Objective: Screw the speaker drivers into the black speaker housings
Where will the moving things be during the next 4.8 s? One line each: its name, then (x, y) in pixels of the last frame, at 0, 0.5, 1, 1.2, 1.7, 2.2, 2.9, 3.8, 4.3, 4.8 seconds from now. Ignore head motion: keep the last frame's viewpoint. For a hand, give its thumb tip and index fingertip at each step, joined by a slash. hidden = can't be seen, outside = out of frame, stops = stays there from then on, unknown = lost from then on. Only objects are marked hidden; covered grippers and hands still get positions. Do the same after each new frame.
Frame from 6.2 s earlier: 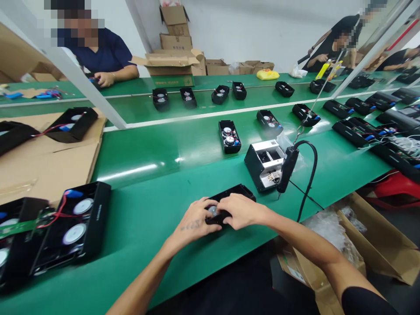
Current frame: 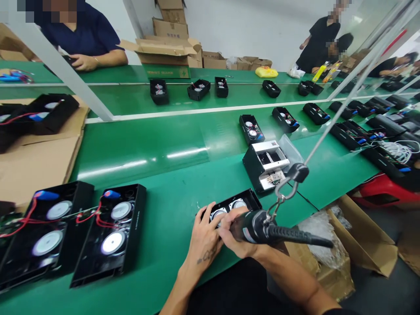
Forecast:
black electric screwdriver: (253, 227) (298, 203) (288, 160) (309, 185) (284, 204) (284, 210) (279, 210) (318, 167) (317, 168) (291, 164)
black speaker housing with two drivers: (230, 214) (225, 216) stops
left hand: (224, 228)/(230, 221) (219, 230)/(220, 231) (230, 232)/(230, 222) (232, 229)/(233, 223) (231, 228)/(235, 224) (232, 228)/(236, 223) (232, 228)/(236, 223) (232, 212)/(240, 216) (218, 226)/(219, 225) (219, 225)/(220, 225)
right hand: (217, 235)/(228, 225) (268, 196)/(274, 193) (277, 163)/(284, 161) (287, 185)/(294, 174) (259, 206)/(265, 194) (253, 210)/(262, 200) (252, 209)/(260, 199) (303, 159)/(310, 160) (298, 164)/(306, 159) (279, 167)/(286, 163)

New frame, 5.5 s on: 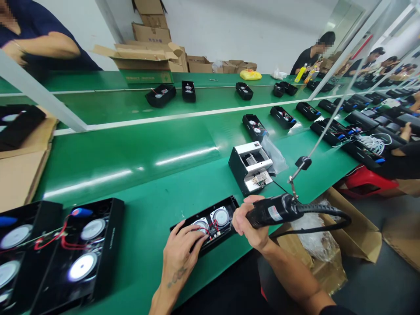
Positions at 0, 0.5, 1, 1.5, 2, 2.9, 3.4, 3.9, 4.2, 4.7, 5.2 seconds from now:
black electric screwdriver: (269, 212) (264, 223) (267, 217) (258, 238) (316, 211) (269, 182) stops
black speaker housing with two drivers: (207, 227) (204, 224) (204, 223) (202, 220) (224, 230) (203, 197) (197, 130) stops
black speaker housing with two drivers: (85, 250) (85, 250) (85, 250) (85, 250) (85, 250) (85, 250) (85, 250) (64, 270) (147, 252) (215, 225) (213, 226)
small green circuit board: hidden hidden hidden hidden hidden hidden hidden (25, 254) (108, 280) (209, 254) (215, 228)
left hand: (203, 234)/(205, 236) (202, 233)/(205, 234) (203, 232)/(205, 235) (201, 232)/(204, 234) (212, 213)/(214, 213) (183, 190)/(184, 189) (187, 153)/(186, 149) outside/(72, 297) (186, 247)/(190, 233) (177, 259)/(182, 255) (192, 251)/(195, 249)
right hand: (238, 216)/(247, 202) (231, 226)/(238, 214) (232, 222)/(238, 215) (225, 235)/(235, 227) (283, 202)/(292, 197) unknown

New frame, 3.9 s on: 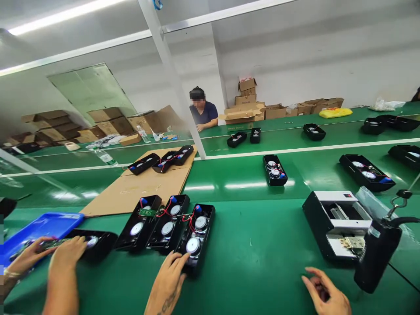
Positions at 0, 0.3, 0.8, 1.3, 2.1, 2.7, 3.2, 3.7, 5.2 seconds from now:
black electric screwdriver: (375, 254) (375, 254) (375, 254) (375, 254) (375, 254) (375, 254) (375, 254) (375, 254) outside
black speaker housing with two drivers: (197, 236) (234, 253) (291, 265) (295, 261) (289, 261) (290, 256) (292, 255) (294, 254) (299, 262)
small green circuit board: (185, 218) (210, 258) (283, 294) (290, 268) hidden hidden hidden hidden hidden
left hand: (182, 270)/(192, 257) (256, 272)/(261, 260) (253, 276)/(256, 275) (263, 279)/(266, 280) (269, 283)/(274, 279) (275, 277)/(280, 272) unknown

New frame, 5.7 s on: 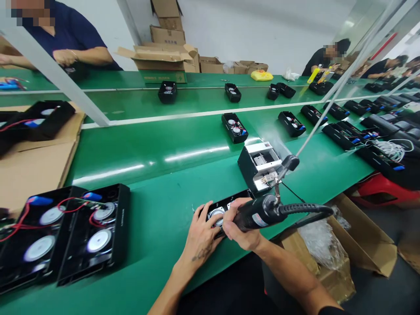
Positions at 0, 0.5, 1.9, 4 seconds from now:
black electric screwdriver: (257, 214) (275, 209) (287, 183) (293, 157)
right hand: (222, 223)/(231, 207) (239, 214)/(246, 196) (265, 188)/(270, 175) (272, 160)/(279, 158)

